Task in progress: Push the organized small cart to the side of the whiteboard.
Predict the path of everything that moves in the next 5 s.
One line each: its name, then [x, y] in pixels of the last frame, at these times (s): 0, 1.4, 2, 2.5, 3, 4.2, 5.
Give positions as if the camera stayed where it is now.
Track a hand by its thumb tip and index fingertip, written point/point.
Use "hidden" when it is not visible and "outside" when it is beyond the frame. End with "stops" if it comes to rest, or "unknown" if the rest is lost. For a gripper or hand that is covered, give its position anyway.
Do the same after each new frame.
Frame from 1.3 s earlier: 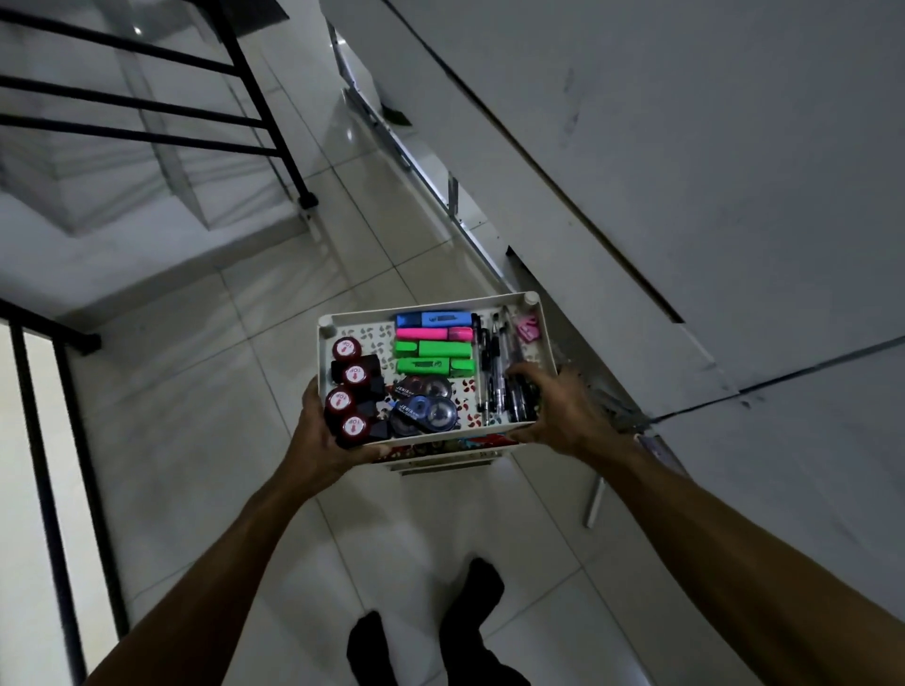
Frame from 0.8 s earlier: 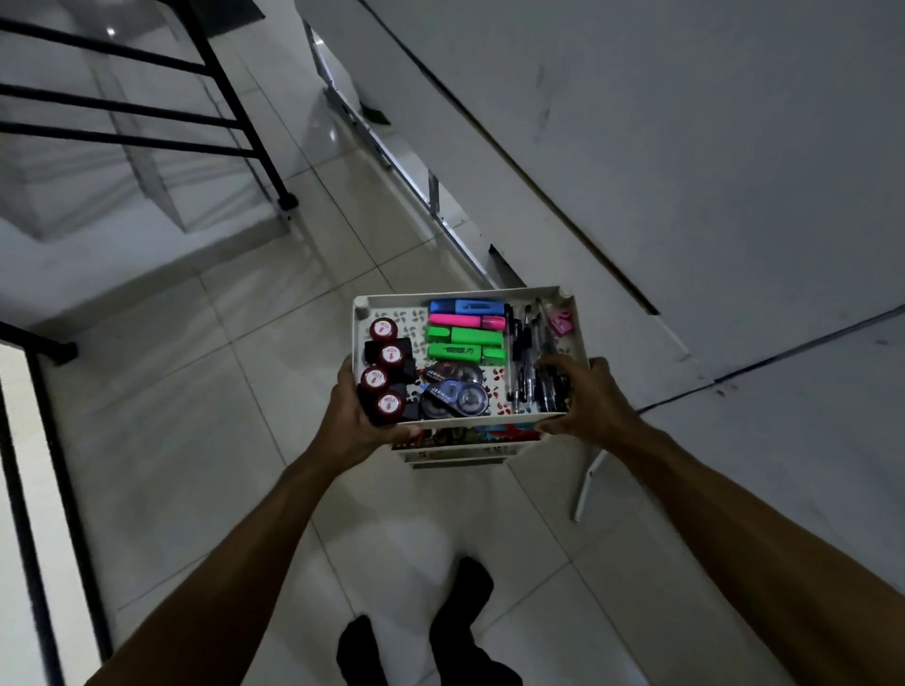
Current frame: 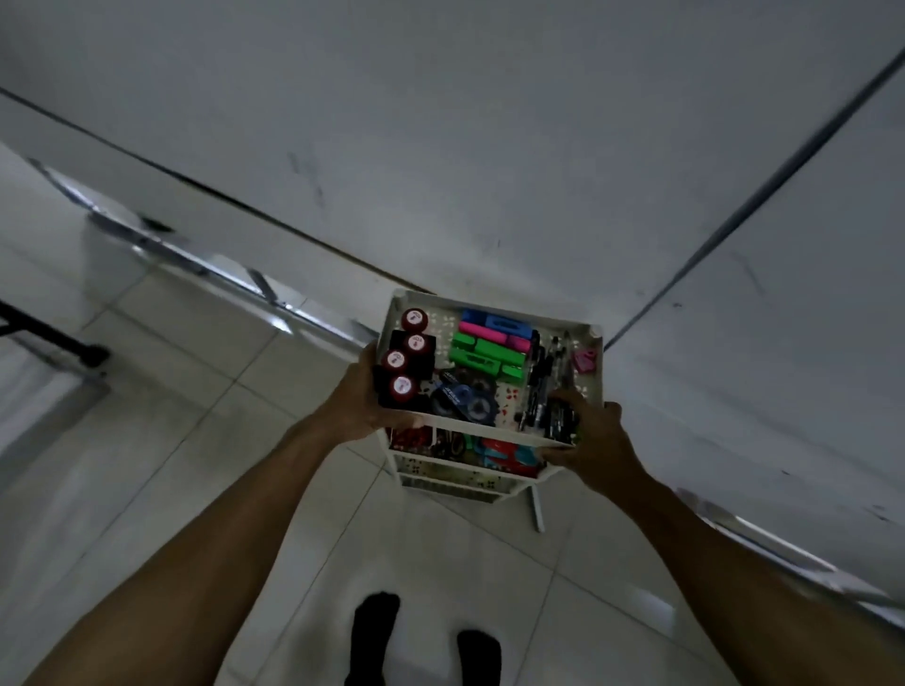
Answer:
white four-tier cart with stationery: [478, 403] [467, 378] [458, 400] [447, 418] [452, 425] [454, 431] [463, 413]
left hand: [417, 428]/[404, 345] [376, 385]/[391, 337] [390, 413]/[391, 391] [389, 404]/[388, 388] [381, 405]/[378, 395] [388, 404]/[390, 388] [400, 343]/[409, 343]
right hand: [538, 455]/[552, 396] [510, 451]/[541, 392] [507, 440]/[537, 384] [394, 448]/[407, 407] [379, 402]/[386, 389] [402, 406]/[401, 393] [521, 449]/[531, 444]

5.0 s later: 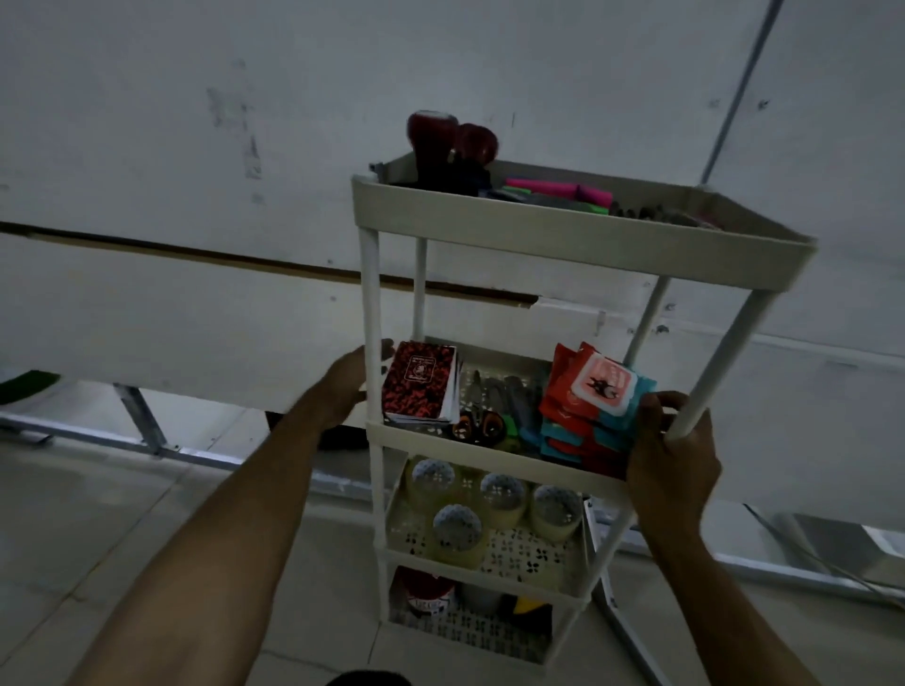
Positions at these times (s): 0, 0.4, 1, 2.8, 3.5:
white four-tier cart with stationery: [520, 410] [506, 416] [501, 412] [500, 413] [512, 409]
left hand: [388, 346]/[400, 352] [409, 353]/[419, 361] [409, 371]/[419, 361] [387, 324]/[415, 334] [408, 381]/[383, 392]
right hand: [652, 400]/[655, 401] [654, 397]/[664, 396] [651, 408]/[666, 410] [633, 390]/[640, 398] [626, 393]/[638, 412]

